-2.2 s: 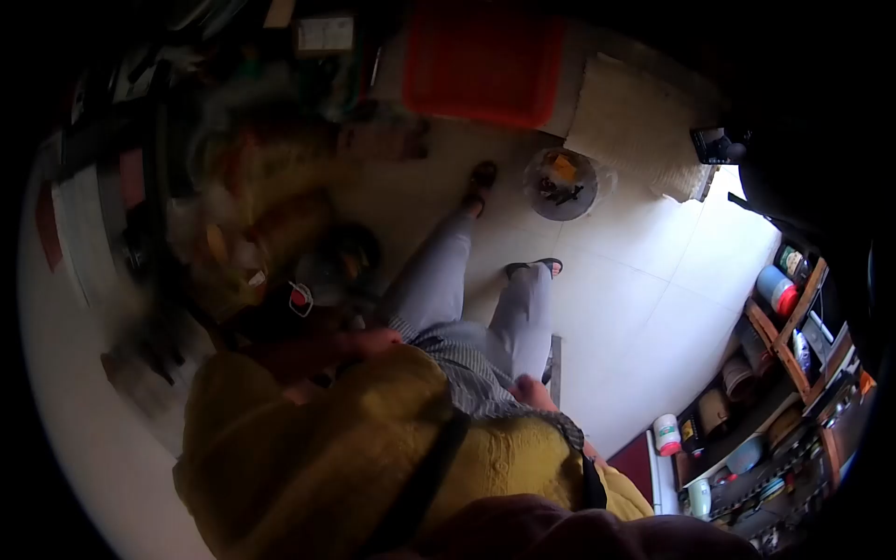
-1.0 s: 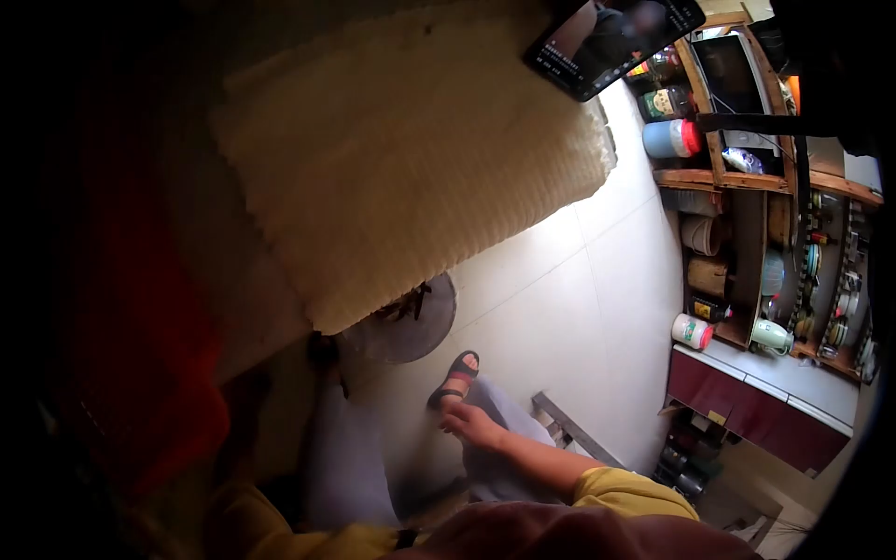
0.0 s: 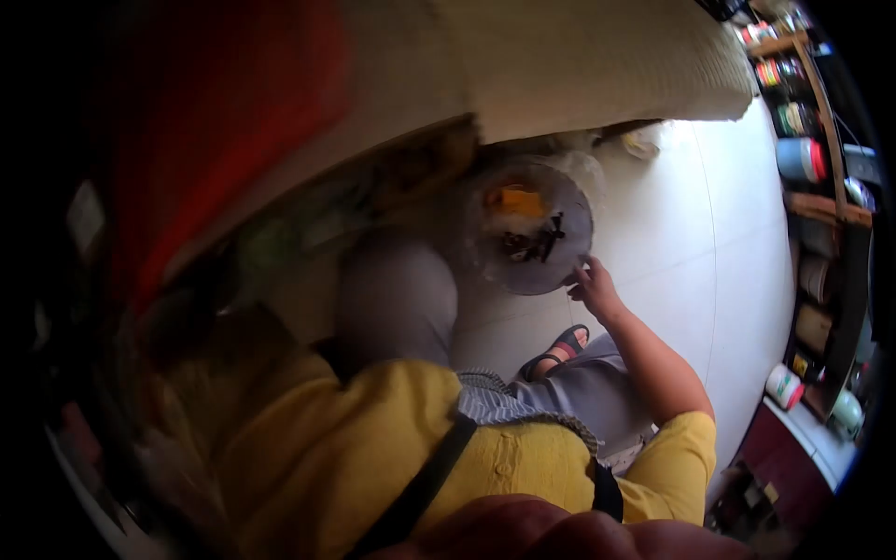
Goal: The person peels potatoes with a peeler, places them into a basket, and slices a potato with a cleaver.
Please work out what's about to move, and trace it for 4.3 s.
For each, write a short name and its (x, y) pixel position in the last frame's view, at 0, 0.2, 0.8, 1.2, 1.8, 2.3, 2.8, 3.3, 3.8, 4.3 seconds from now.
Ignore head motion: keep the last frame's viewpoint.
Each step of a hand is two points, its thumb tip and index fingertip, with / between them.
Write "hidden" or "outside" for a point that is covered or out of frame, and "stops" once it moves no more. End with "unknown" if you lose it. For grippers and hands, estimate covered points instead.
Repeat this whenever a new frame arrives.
small lined waste bin: (531, 228) (529, 233) (524, 258) (534, 252) stops
red plastic basket: (224, 119) (224, 119) (224, 119) (230, 49) (284, 17) stops
metal Y-shaped peeler: hidden hidden hidden hidden (151, 186) (430, 414) (581, 395) (585, 385) (568, 384) (560, 386)
left hand: (378, 327)/(374, 311) (381, 319)/(380, 309) (240, 314)/(237, 288) (198, 280)/(174, 231) (189, 211)/(172, 186) (398, 407)/(406, 390) (203, 201)/(187, 194) (534, 285)/(530, 281) (507, 274)/(513, 257) (410, 340)/(389, 332)
right hand: (575, 267)/(575, 262) (567, 278)/(563, 278) (514, 326)/(511, 322) (488, 375)/(489, 362) (478, 384)/(476, 372) (442, 401)/(430, 382) (558, 381)/(551, 374) (564, 370)/(560, 360) (551, 374)/(532, 369) (543, 379)/(528, 371)

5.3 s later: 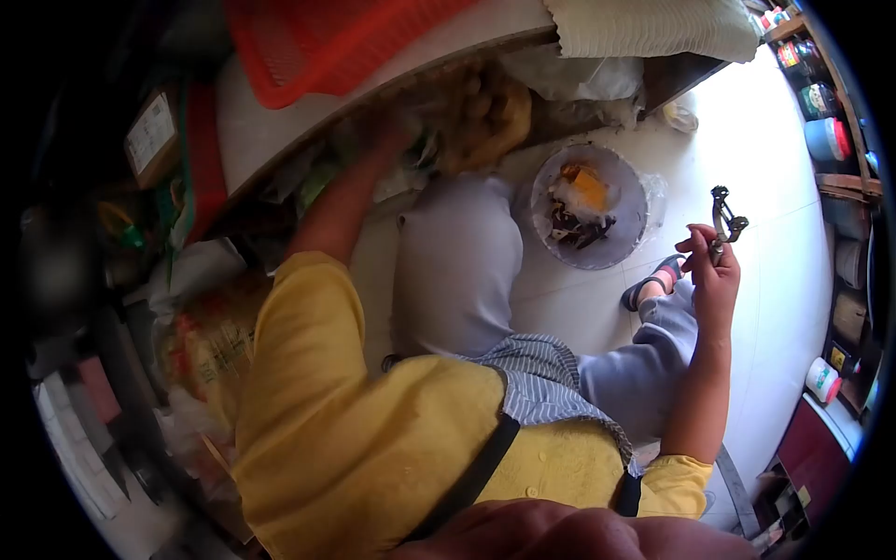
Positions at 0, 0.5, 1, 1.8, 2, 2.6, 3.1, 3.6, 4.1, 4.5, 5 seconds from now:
metal Y-shaped peeler: (722, 235) (715, 233) (727, 238) (720, 239) (713, 240) (717, 231) (720, 239) (711, 229) (715, 242) (706, 252) (709, 259)
clear plastic bag: (353, 152) (353, 152) (332, 161) (332, 163) (322, 169) (323, 172) (329, 167) stops
left hand: (411, 116)/(402, 102) (321, 152)/(315, 138) (297, 196)/(293, 191) (301, 183)/(293, 176) (344, 176)/(341, 154) (387, 173)/(395, 163) (398, 167)/(400, 159) (470, 86)/(472, 77) (385, 99)/(374, 91) (477, 91)/(467, 87) (497, 90)/(495, 74)
right hand: (696, 236)/(690, 231) (690, 234)/(685, 227) (701, 239)/(694, 232) (695, 241)/(689, 234) (689, 240)/(685, 232) (691, 232)/(687, 226) (695, 240)/(691, 233) (685, 233)/(681, 228) (691, 243)/(686, 237) (680, 252)/(678, 243) (685, 259)/(683, 251)

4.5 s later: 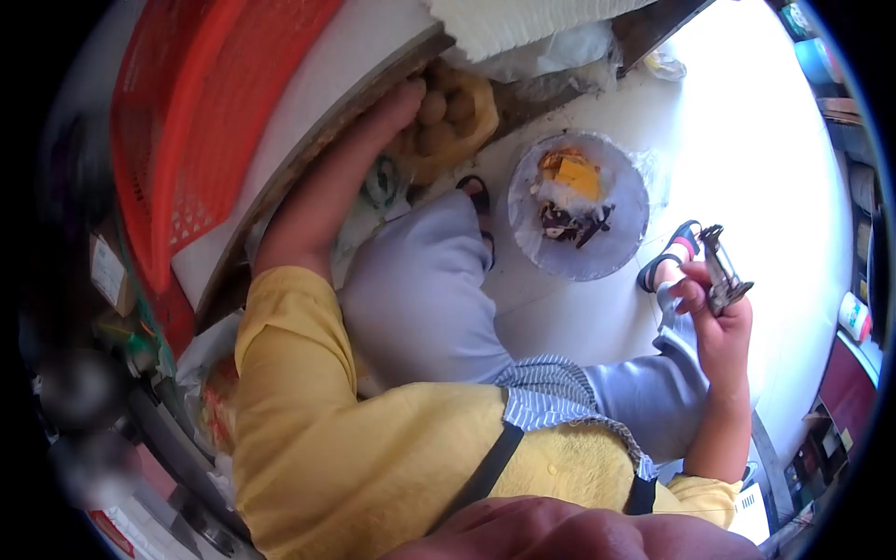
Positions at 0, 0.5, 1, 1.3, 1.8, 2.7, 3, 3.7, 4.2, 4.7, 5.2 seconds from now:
small lined waste bin: (578, 206) (578, 206) (578, 206) (582, 205) (605, 263) stops
metal Y-shaped peeler: (721, 283) (726, 285) (673, 281) (630, 251) (625, 314) (663, 346) (638, 349) (621, 318) (618, 321) stops
oval potato: hidden hidden (448, 103) (483, 209) (574, 307) (600, 337) (594, 324) (586, 311) (587, 312) (593, 319) (593, 320)
left hand: (420, 100)/(409, 98) (445, 89)/(438, 71) (459, 117)/(445, 85) (472, 243)/(480, 170) (559, 310)/(581, 280) (590, 339)/(614, 306) (590, 320)/(605, 293) (591, 320)/(595, 287) (588, 325)/(591, 286) (590, 328)/(598, 292) (585, 326)/(597, 293)
right hand: (689, 287)/(686, 271) (695, 291)/(693, 278) (669, 302)/(673, 293) (619, 259)/(634, 245) (615, 318)/(623, 310) (668, 366)/(664, 347) (660, 342)/(653, 336) (653, 302)/(647, 307) (650, 299)/(643, 306) (647, 303)/(639, 308) (645, 309)/(635, 313)

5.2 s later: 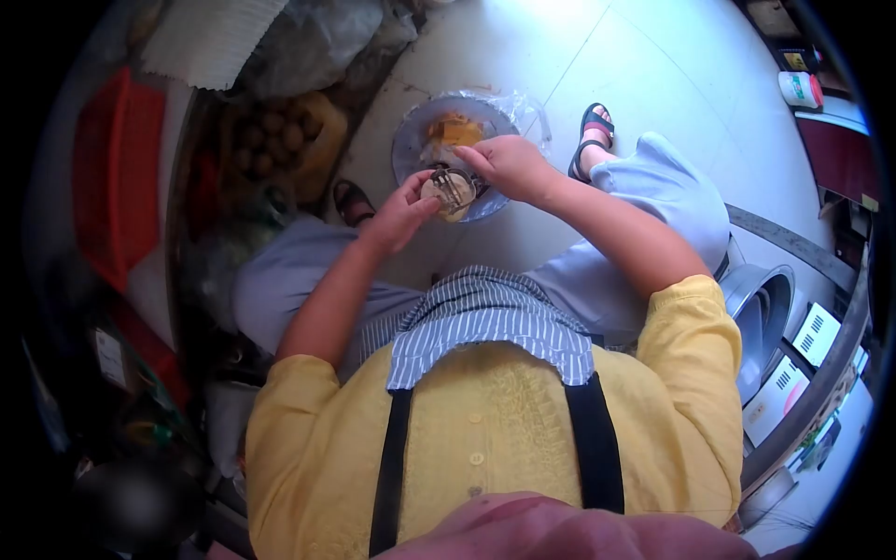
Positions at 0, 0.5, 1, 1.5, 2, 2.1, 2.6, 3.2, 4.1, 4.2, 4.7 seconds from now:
metal Y-shaped peeler: (463, 182) (467, 181) (485, 165) (488, 168) (469, 179) (464, 186) (471, 186) (480, 168) (487, 166) (477, 169) (475, 170)
left hand: (434, 200)/(441, 174) (432, 196)/(442, 170) (433, 197)/(442, 175) (436, 200)/(446, 175) (438, 203)/(444, 173) (442, 207)/(445, 175) (442, 210)/(445, 175) (439, 207)/(444, 174) (422, 186)/(436, 165) stops
right hand: (465, 150)/(480, 166) (471, 146)/(487, 161) (480, 137)/(494, 153) (483, 139)/(498, 154) (471, 147)/(485, 163) (467, 150)/(479, 167) (473, 152)/(484, 166) (488, 141)/(503, 157) (490, 140)/(507, 153) (477, 142)/(493, 157) (478, 133)/(488, 152)

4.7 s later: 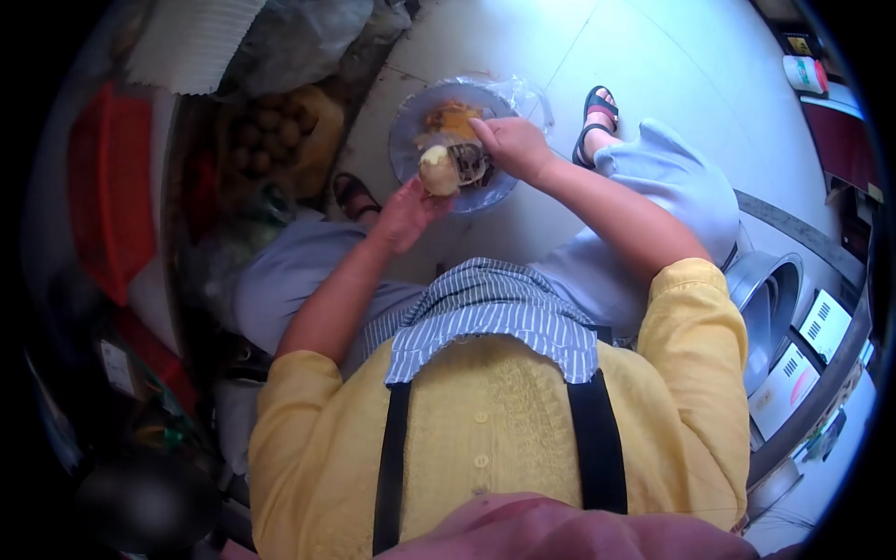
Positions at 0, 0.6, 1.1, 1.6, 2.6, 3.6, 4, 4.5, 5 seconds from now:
metal Y-shaped peeler: (475, 160) (454, 173) (457, 174) (457, 174) (464, 168) (475, 162) stops
oval potato: (440, 171) (432, 177) (436, 185) stops
left hand: (420, 175)/(438, 164) (415, 169)/(440, 162) (425, 181)/(440, 170) (423, 185)/(446, 166) (416, 185)/(443, 168) (433, 194)/(439, 169) (433, 190)/(437, 167) (431, 197)/(438, 165) (431, 201)/(440, 165)
right hand: (477, 122)/(488, 140) (453, 129)/(472, 143) (453, 131)/(474, 144) (457, 130)/(476, 153) (460, 128)/(475, 149) stops

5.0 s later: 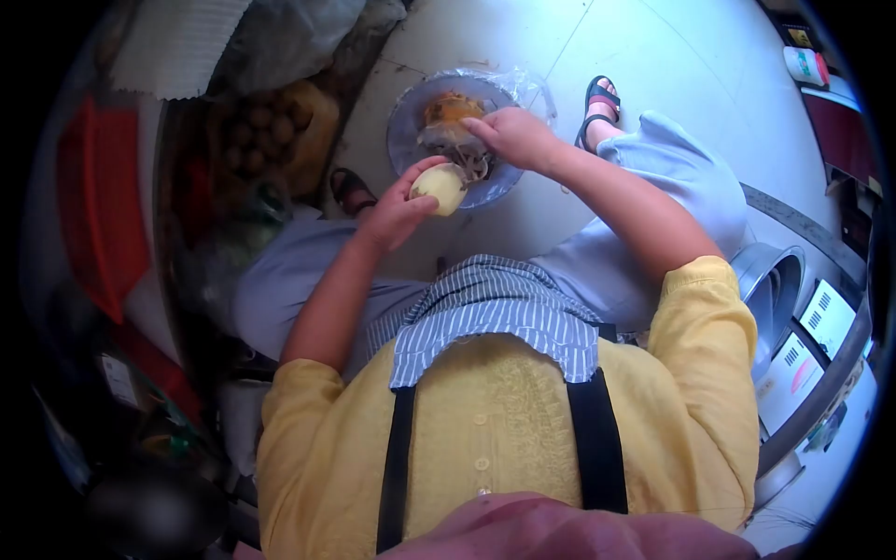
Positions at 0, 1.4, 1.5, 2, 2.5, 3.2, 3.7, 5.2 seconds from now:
left hand: (435, 200)/(442, 161) (447, 213)/(427, 149) (442, 210)/(433, 158) (426, 192)/(434, 158) (414, 179)/(431, 157) (413, 170)/(439, 165) (430, 180)/(451, 170) (401, 162)/(439, 167)
right hand: (469, 120)/(491, 141) (481, 114)/(507, 131) (476, 115)/(499, 136) (467, 120)/(486, 142) (477, 112)/(493, 130) (468, 115)/(482, 129) (467, 111)/(485, 137) (459, 122)/(477, 141)

